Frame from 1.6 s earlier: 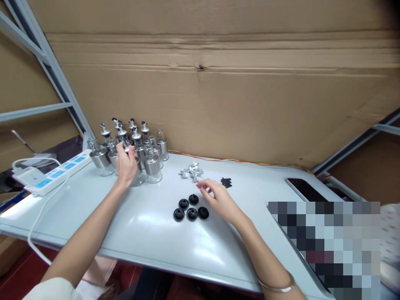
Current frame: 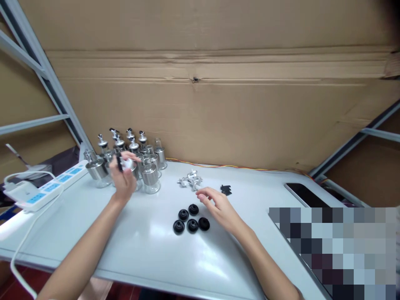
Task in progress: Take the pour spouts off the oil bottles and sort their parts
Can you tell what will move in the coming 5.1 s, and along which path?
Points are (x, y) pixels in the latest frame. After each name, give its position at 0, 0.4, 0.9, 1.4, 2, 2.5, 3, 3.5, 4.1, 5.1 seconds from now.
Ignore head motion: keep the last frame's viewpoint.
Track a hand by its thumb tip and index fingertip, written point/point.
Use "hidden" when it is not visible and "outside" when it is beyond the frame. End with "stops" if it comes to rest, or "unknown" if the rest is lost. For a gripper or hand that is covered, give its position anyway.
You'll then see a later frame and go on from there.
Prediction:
silver pour spout: (124, 163) (158, 171) (190, 208) (191, 215) (192, 223) (191, 217) (190, 214) (190, 217) (194, 214) (198, 210)
black round spout stopper: hidden hidden hidden (184, 218) (186, 226) (184, 222) (183, 220) (182, 221) (186, 215) (188, 211)
black spout lever: (119, 162) (157, 167) (193, 204) (196, 209) (203, 208) (209, 207) (233, 197) (232, 196) (228, 191) hidden
small black spout cap: hidden hidden hidden hidden hidden hidden (198, 203) (198, 205) (204, 209) (205, 207)
left hand: (126, 169)/(128, 157) (159, 171)/(163, 168) (193, 212)/(193, 214) (197, 223)/(194, 216) (196, 232)/(195, 226) (194, 229)/(194, 216) (192, 223)/(191, 211) (193, 225)/(192, 213) (195, 221)/(194, 209) (192, 213)/(197, 206)
right hand: (199, 194)/(196, 200) (199, 195)/(196, 200) (199, 201)/(194, 200) (195, 207)/(196, 210) (194, 210)/(198, 224) (207, 190)/(201, 205) (235, 191)/(231, 193) (237, 190)/(233, 192) (229, 186)/(228, 190) (205, 207)/(204, 208)

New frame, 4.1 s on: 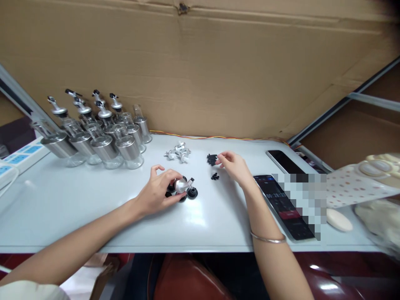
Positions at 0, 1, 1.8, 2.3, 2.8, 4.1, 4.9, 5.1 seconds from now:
silver pour spout: (182, 186) (186, 181) (174, 171) (176, 173) (176, 173) (177, 173) (178, 172) (176, 169)
black round spout stopper: (173, 187) (176, 184) (168, 176) (169, 177) (169, 177) (169, 178) (174, 177) (173, 175)
small black spout cap: (192, 180) (194, 178) (205, 160) (215, 166) (217, 175) (214, 178) hidden hidden
left hand: (183, 192)/(182, 181) (180, 184)/(185, 177) (174, 177)/(173, 170) (175, 179)/(174, 170) (175, 179)/(173, 169) (175, 181)/(174, 171) (176, 180)/(179, 169) (174, 178)/(181, 166)
right hand: (217, 156)/(216, 160) (193, 177)/(193, 178) (203, 162)/(205, 160) (217, 168)/(213, 168) (225, 177)/(215, 176) (214, 183)/(211, 180) (175, 186)/(178, 176) (170, 182)/(174, 175)

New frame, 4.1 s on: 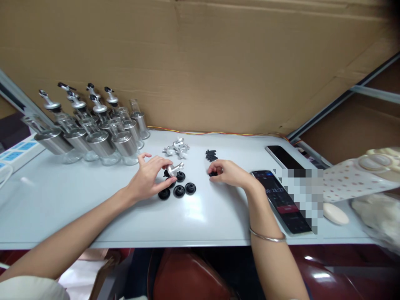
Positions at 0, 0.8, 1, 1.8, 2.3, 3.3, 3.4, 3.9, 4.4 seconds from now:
black round spout stopper: (167, 173) (172, 172) (170, 171) (182, 174) (184, 168) (182, 168) (182, 168) (178, 170) (178, 170)
left hand: (173, 176)/(172, 167) (174, 176)/(177, 164) (171, 174)/(178, 161) (174, 178)/(175, 172) (170, 172)/(171, 172) (171, 168)/(169, 164) (171, 167)/(168, 165) (166, 162)/(163, 173) (167, 159)/(158, 174)
right hand: (213, 179)/(210, 176) (173, 182)/(175, 171) (168, 178)/(172, 171) (183, 166)/(191, 178) (180, 163)/(189, 177) (180, 164)/(183, 179) (179, 164)/(182, 179) (176, 170)/(179, 180) (176, 175)/(177, 172)

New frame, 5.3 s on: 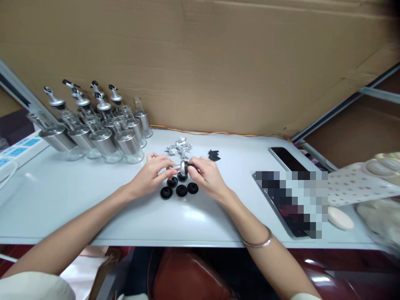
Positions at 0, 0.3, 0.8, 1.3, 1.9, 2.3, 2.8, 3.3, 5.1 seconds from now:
silver pour spout: (181, 168) (179, 171) (169, 157) (170, 160) (171, 154) (173, 150) hidden hidden hidden
black round spout stopper: (187, 168) (188, 170) (195, 162) (193, 177) stops
glass oil bottle with steel sleeve: (111, 126) (111, 126) (111, 126) (111, 126) (111, 126) (111, 126) (111, 126) (111, 126) (62, 80)
silver pour spout with black stopper: (103, 105) (103, 105) (103, 105) (103, 105) (103, 105) (103, 105) (103, 105) (103, 105) outside
left hand: (178, 169)/(173, 175) (174, 168)/(171, 169) (163, 157)/(161, 166) (167, 160)/(167, 161) (170, 165)/(172, 160) (168, 163)/(173, 159) (71, 119)/(48, 109) (63, 124)/(34, 110) outside
right hand: (187, 165)/(194, 175) (188, 160)/(198, 181) (199, 166)/(192, 162) (200, 177)/(192, 178) (199, 177)/(194, 180) (203, 173)/(193, 174) (205, 161)/(197, 161) (205, 160)/(196, 160) (217, 152)/(209, 149)

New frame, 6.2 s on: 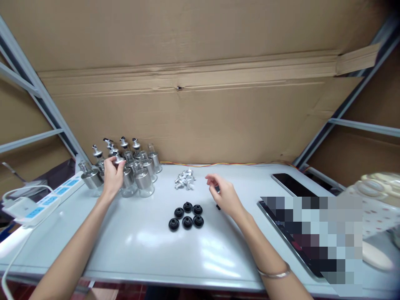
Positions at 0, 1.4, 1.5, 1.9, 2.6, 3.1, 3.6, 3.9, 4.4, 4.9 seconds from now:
steel-sleeved oil bottle with spout: (117, 154) (117, 158) (117, 158) (102, 146) (109, 175) (113, 177) stops
steel-sleeved oil bottle with spout: (102, 166) (102, 166) (102, 166) (102, 166) (102, 166) (102, 166) (96, 163) (61, 167) (93, 181) (98, 178)
left hand: (124, 161)/(118, 158) (116, 153)/(114, 150) (116, 152)/(113, 150) (73, 128)/(60, 119) (99, 161)/(93, 152) (93, 153)/(96, 155) (94, 150)/(82, 145) (46, 144)/(14, 135) (90, 162)/(84, 161) (94, 166)/(84, 164)

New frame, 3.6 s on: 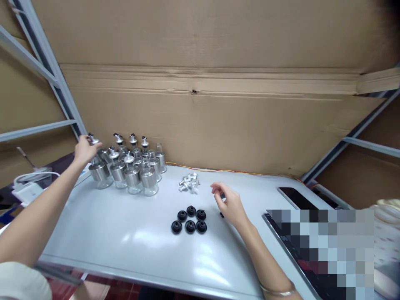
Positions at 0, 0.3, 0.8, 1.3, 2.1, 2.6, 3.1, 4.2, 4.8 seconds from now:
silver pour spout with black stopper: (129, 157) (129, 157) (129, 157) (129, 157) (129, 160) (131, 158) (133, 155) (165, 175) (187, 220)
steel-sleeved oil bottle with spout: (103, 157) (71, 157) (99, 174) (105, 171) stops
left hand: (103, 143)/(93, 137) (61, 133)/(32, 121) (99, 154)/(93, 153) (102, 159)/(93, 156) (131, 161)/(130, 157) (132, 156)/(131, 152) (137, 156)/(131, 152) (168, 178)/(158, 167) (183, 217)/(190, 215)
right hand: (217, 192)/(210, 189) (219, 191)/(212, 189) (220, 191)/(214, 189) (220, 191)/(213, 189) (218, 192)/(211, 190) (218, 192)/(211, 190) (217, 193)/(210, 189) (217, 193)/(209, 190) (189, 215)/(198, 219)

